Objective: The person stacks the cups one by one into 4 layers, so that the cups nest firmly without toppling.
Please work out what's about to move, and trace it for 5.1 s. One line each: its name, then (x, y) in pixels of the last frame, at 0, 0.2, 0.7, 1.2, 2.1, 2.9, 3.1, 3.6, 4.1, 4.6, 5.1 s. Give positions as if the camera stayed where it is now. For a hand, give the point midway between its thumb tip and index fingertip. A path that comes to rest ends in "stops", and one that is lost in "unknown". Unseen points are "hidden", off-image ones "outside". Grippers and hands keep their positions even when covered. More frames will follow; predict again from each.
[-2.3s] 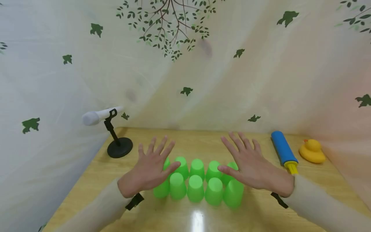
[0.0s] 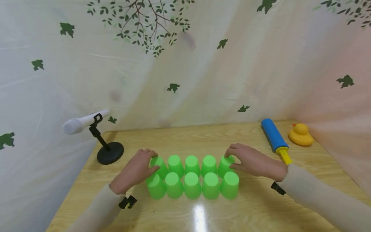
green plastic cup: (159, 166) (159, 166) (159, 166) (158, 154) (165, 143) (165, 140) (165, 140) (167, 138) stops
green plastic cup: (226, 165) (226, 165) (225, 164) (221, 151) (199, 141) (186, 138) (183, 137) (181, 137) stops
left hand: (159, 163) (159, 163) (159, 162) (158, 149) (164, 137) (165, 134) (166, 134) (166, 132) (167, 132) (168, 141) (171, 155)
right hand: (229, 164) (229, 165) (228, 164) (223, 148) (196, 136) (184, 133) (182, 133) (179, 132) (182, 130) (191, 128) (204, 133)

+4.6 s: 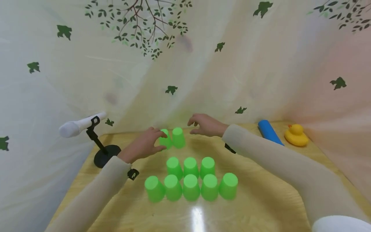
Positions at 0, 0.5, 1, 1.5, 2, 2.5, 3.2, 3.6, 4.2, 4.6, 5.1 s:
green plastic cup: (174, 167) (174, 167) (174, 167) (174, 167) (173, 168) (174, 167) (173, 167) (173, 167) (172, 161) (175, 156) (180, 153)
green plastic cup: (208, 166) (208, 166) (208, 166) (208, 166) (207, 166) (206, 166) (206, 166) (206, 165) (208, 158) (208, 153) (209, 148)
left hand: (167, 143) (170, 157) (170, 161) (173, 164) (172, 166) (173, 165) (173, 165) (173, 163) (171, 156) (175, 149) (181, 146)
right hand: (189, 130) (203, 134) (209, 154) (210, 163) (209, 165) (209, 166) (208, 166) (208, 164) (210, 155) (212, 149) (211, 145)

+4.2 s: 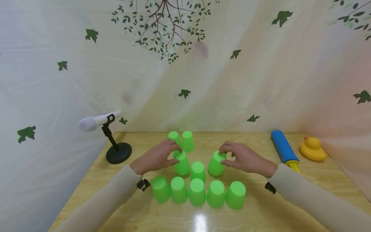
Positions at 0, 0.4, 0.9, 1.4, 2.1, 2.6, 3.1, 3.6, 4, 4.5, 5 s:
green plastic cup: (181, 163) (185, 158) (190, 155) (194, 151) (201, 149) (201, 146) (203, 143) (202, 142) stops
green plastic cup: (217, 163) (218, 158) (219, 154) (219, 152) (219, 150) (217, 147) (218, 144) (216, 141) stops
left hand: (181, 158) (185, 152) (191, 148) (196, 145) (202, 143) (202, 142) (203, 139) (203, 137) (196, 134) (181, 138) (167, 160)
right hand: (220, 160) (222, 154) (222, 150) (221, 148) (218, 146) (219, 144) (219, 140) (217, 138) (219, 136) (219, 139) (208, 157)

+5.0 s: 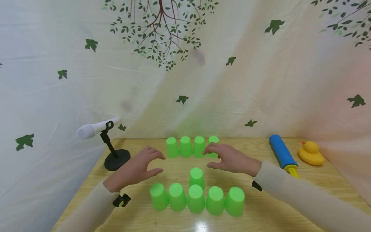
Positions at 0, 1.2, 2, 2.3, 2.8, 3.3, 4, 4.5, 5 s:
green plastic cup: (197, 177) (196, 177) (196, 177) (196, 176) (198, 166) (201, 153) (208, 135) stops
green plastic cup: (159, 197) (160, 197) (160, 198) (159, 196) (158, 174) (171, 153) (181, 136) (181, 134) (178, 133)
left hand: (164, 166) (159, 191) (159, 192) (158, 191) (158, 170) (170, 148) (181, 131) (180, 127) (179, 127)
right hand: (206, 161) (198, 175) (197, 177) (197, 175) (200, 162) (203, 149) (210, 130) (208, 128) (209, 127)

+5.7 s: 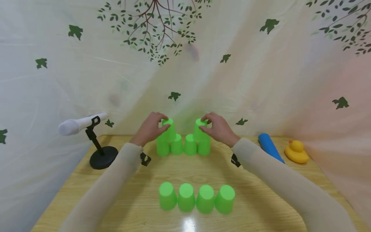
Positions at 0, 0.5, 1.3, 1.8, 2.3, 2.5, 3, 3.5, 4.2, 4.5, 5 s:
green plastic cup: (168, 196) (168, 196) (168, 196) (168, 196) (168, 196) (168, 197) (169, 197) (168, 197) (166, 187) (169, 172) (182, 149)
green plastic cup: (186, 197) (186, 197) (186, 197) (186, 197) (186, 197) (187, 199) (187, 198) (187, 199) (189, 186) (192, 179) (201, 160)
left hand: (169, 123) (169, 123) (158, 133) (165, 168) (169, 191) (168, 193) (169, 193) (169, 192) (167, 180) (169, 167) (181, 143)
right hand: (201, 125) (202, 125) (209, 132) (199, 161) (191, 189) (190, 192) (189, 195) (188, 195) (192, 183) (195, 176) (205, 157)

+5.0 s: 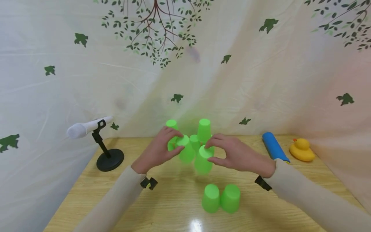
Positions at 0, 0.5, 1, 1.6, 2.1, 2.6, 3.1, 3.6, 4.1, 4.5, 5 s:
green plastic cup: (185, 149) (188, 134) (189, 129) stops
green plastic cup: (204, 160) (209, 143) (211, 133) (213, 131) (214, 130) (206, 119) (202, 115) (199, 112) stops
left hand: (184, 143) (188, 127) (190, 124) (190, 124) (190, 123) (189, 123) (180, 124) (180, 134) (188, 149) (198, 163) (200, 167)
right hand: (208, 156) (212, 140) (214, 131) (216, 129) (216, 127) (209, 116) (203, 109) (200, 106) stops

